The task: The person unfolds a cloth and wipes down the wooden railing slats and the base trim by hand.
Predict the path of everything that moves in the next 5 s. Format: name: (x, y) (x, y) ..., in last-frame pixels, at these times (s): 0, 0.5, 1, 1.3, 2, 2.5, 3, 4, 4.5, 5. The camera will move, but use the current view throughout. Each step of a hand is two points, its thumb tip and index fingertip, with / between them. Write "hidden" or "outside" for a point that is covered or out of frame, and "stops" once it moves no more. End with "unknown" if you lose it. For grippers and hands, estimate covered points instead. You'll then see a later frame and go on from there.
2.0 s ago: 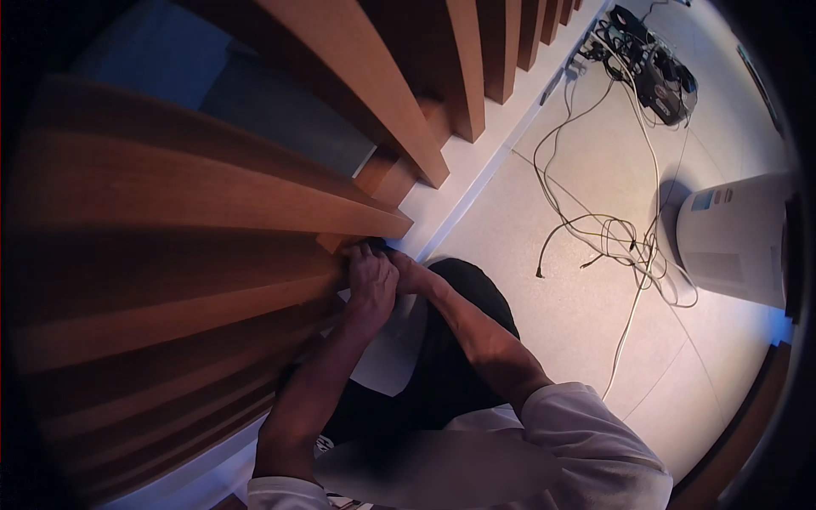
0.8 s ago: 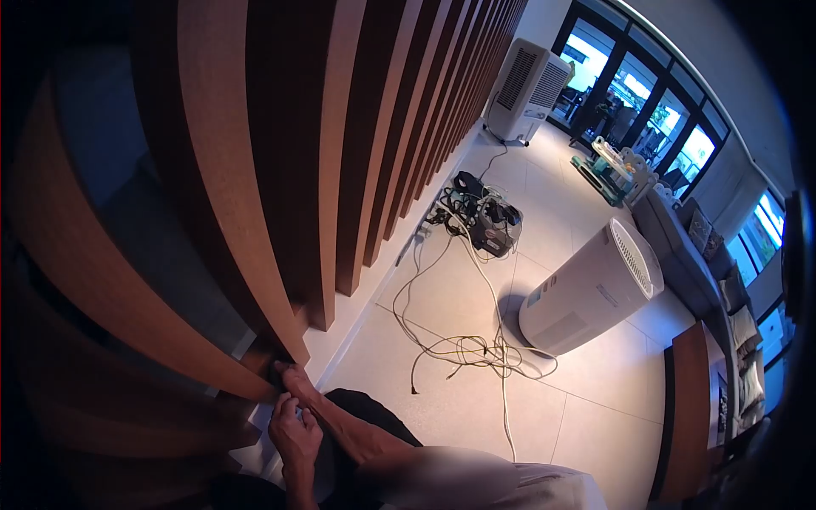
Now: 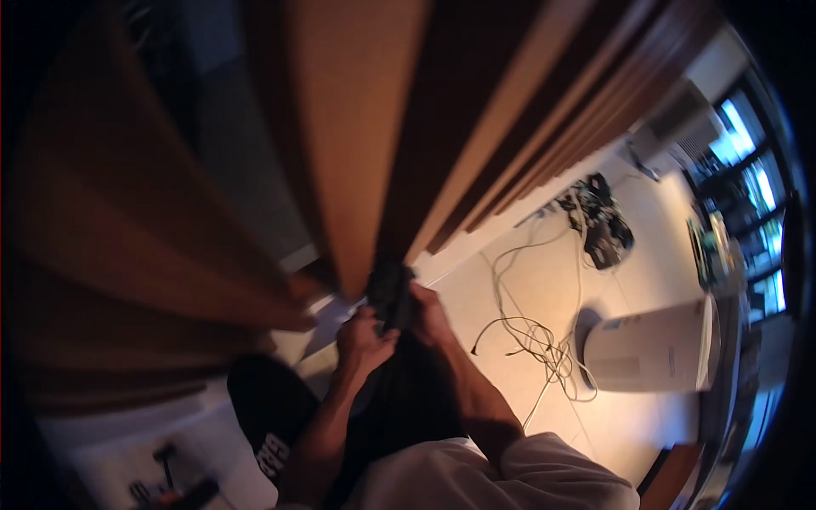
dark gray cloth: (390, 293) (413, 297) (427, 304) (414, 293) (409, 288) (406, 287) (403, 290) (429, 294) (416, 303) (410, 255)
left hand: (393, 335)/(373, 318) (381, 338)/(375, 330) (392, 304)/(383, 291) (399, 290)/(379, 263) (403, 298)/(388, 265) (399, 298)/(387, 265) (401, 300)/(387, 271) (403, 308)/(401, 299) (413, 323)/(405, 312) (319, 461)/(280, 444)
right hand: (409, 281)/(387, 282) (445, 301)/(427, 311) (439, 313)/(444, 307) (414, 314)/(431, 304) (425, 299)/(423, 290) (420, 304)/(419, 297) (419, 315)/(417, 308) (437, 298)/(447, 289) (419, 295)/(424, 287) (437, 201)/(459, 191)

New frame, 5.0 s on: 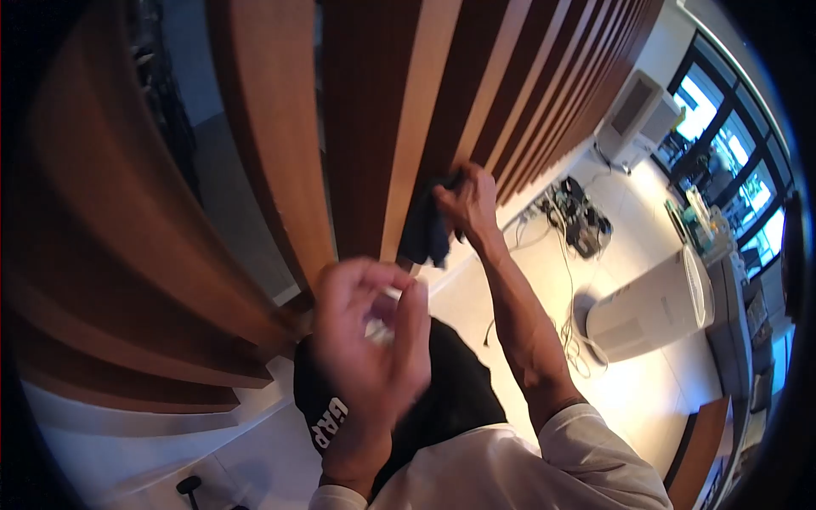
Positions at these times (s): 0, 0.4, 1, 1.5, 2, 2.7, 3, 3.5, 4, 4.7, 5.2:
dark gray cloth: (428, 227) (426, 219) (434, 221) (451, 277) (459, 269) (455, 242) (424, 228) (470, 254) (479, 289) (476, 263) (471, 276)
left hand: (418, 280)/(391, 275) (389, 480)/(227, 373) (397, 273)/(361, 250) (397, 176)/(365, 174) (387, 182)/(357, 173) (400, 183)/(367, 177) (403, 185)/(367, 182) (466, 269)/(453, 251) (468, 262)/(457, 252) (480, 249)/(469, 261) (432, 291)/(415, 276)
right hand: (443, 185)/(456, 178) (446, 188)/(459, 185) (448, 190)/(463, 186) (461, 270)/(463, 263) (446, 255)/(447, 254) (456, 243)/(452, 240) (426, 239)/(419, 228) (483, 260)/(473, 252) (486, 271)/(486, 270) (482, 291)/(479, 287) (501, 241)/(500, 234)

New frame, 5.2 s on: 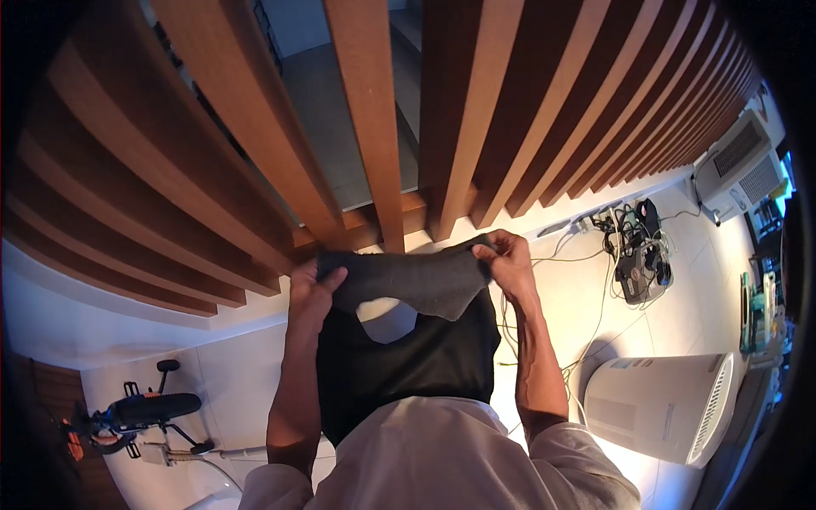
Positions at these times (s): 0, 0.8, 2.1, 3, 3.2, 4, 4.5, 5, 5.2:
dark gray cloth: (408, 278) (406, 270) (414, 196) (410, 189) (419, 229) (401, 237) (405, 248) (440, 272) (437, 275)
left hand: (352, 279)/(346, 257) (341, 266)/(329, 253) (412, 213)/(379, 218) (408, 218)/(379, 224) (406, 215)/(378, 224) (406, 217)/(379, 229) (406, 213)/(377, 227) (411, 210)/(391, 215) (411, 215)/(385, 222)
right hand: (470, 250)/(475, 241) (468, 263)/(465, 270) (405, 222)/(410, 198) (403, 219)/(407, 196) (412, 239)/(423, 223) (403, 232)/(402, 239) (410, 232)/(411, 231) (448, 259)/(439, 265) (443, 269)/(433, 271)

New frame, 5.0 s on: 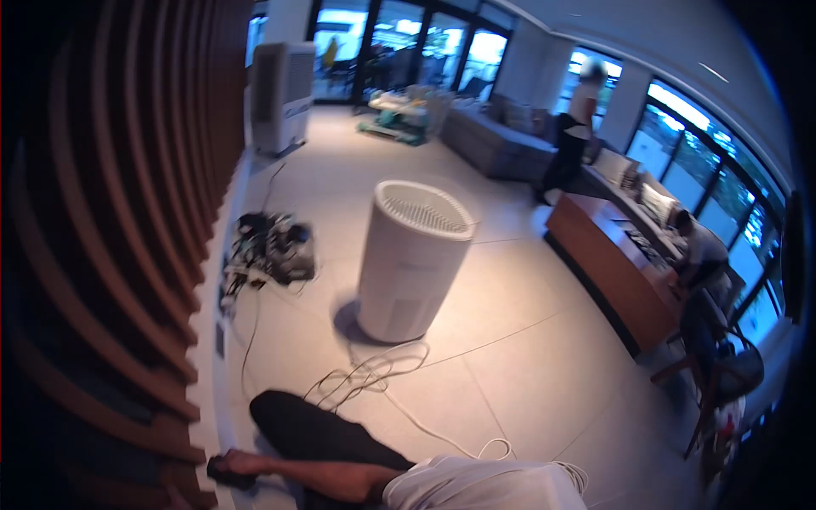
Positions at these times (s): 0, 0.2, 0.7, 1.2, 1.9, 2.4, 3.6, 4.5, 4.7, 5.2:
dark gray cloth: (227, 472) (232, 474) (206, 490) (195, 484) (185, 467) (181, 471) (210, 483) (228, 478) (235, 460) (149, 413)
left hand: (166, 480)/(172, 494) (169, 482)/(177, 502) (171, 486)/(173, 496) (171, 486)/(168, 496) (172, 487)/(171, 499) (171, 484)/(175, 501) (228, 490)/(220, 491) (231, 481)/(223, 477) (221, 475)/(212, 473) (175, 459)/(153, 452)
right hand: (214, 463)/(222, 470) (225, 468)/(228, 475) (192, 473)/(205, 486) (186, 480)/(197, 486) (181, 466)/(188, 477) (180, 475)/(180, 475) (249, 491)/(222, 491) (226, 460)/(219, 469) (229, 450)/(221, 449) (164, 423)/(154, 414)

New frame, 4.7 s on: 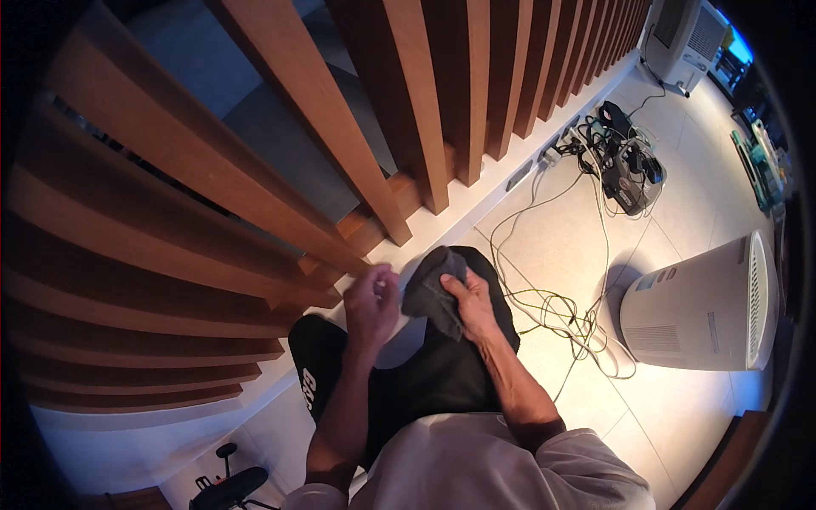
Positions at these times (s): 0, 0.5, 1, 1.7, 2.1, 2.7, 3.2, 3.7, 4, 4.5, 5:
dark gray cloth: (433, 288) (393, 172) (387, 174) (418, 216) (405, 212) (404, 225) (405, 230) (425, 218) (390, 183) (386, 176) (413, 234)
left hand: (405, 285)/(397, 273) (373, 225)/(357, 201) (380, 236)/(373, 210) (377, 239)/(372, 214) (380, 242)/(373, 227) (380, 237)/(371, 223) (381, 238)/(370, 229) (399, 207)/(372, 183) (369, 133)/(315, 124) (369, 150)/(318, 145) (371, 150)/(320, 142)
right hand: (441, 276)/(434, 267) (400, 192)/(397, 177) (397, 195)/(394, 176) (415, 216)/(415, 221) (414, 188)/(406, 196) (405, 221)/(400, 220) (406, 218)/(401, 224) (425, 206)/(412, 210) (396, 192)/(391, 197) (397, 192)/(388, 171) (420, 217)/(417, 221)

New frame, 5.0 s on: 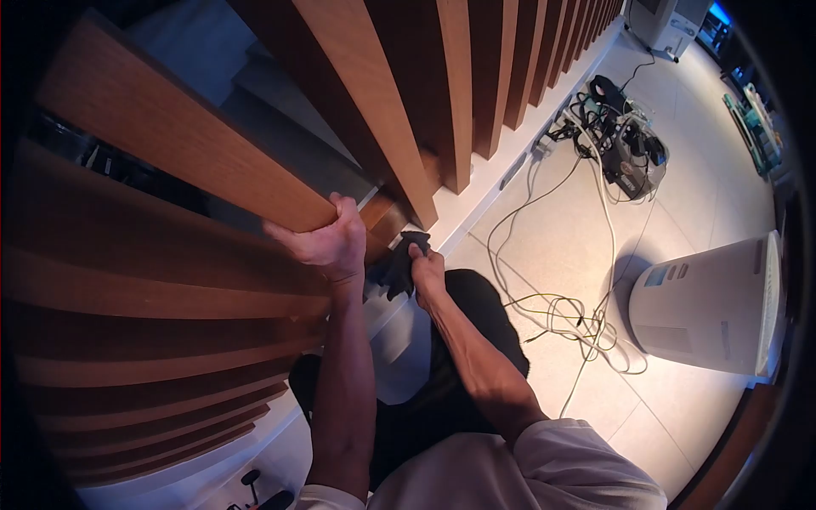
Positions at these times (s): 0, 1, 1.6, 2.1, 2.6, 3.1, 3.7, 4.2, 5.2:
dark gray cloth: (402, 263) (417, 215) (433, 195) (450, 183) (415, 154) (456, 213) (450, 217) (438, 226) (459, 209)
left hand: (334, 196)/(270, 198) (335, 198)/(264, 196) (335, 197)/(270, 202) (330, 195)/(266, 199) (334, 196)/(267, 199) (333, 194)/(264, 200) (332, 195)/(264, 201) (334, 201)/(271, 202) (410, 127)/(343, 104)
right hand: (407, 244)/(404, 245) (435, 213)/(425, 211) (433, 177)/(424, 180) (448, 183)/(446, 166) (432, 180)/(421, 153) (463, 216)/(463, 190) (468, 185)/(457, 193) (431, 178)/(440, 185) (430, 190)/(431, 190)

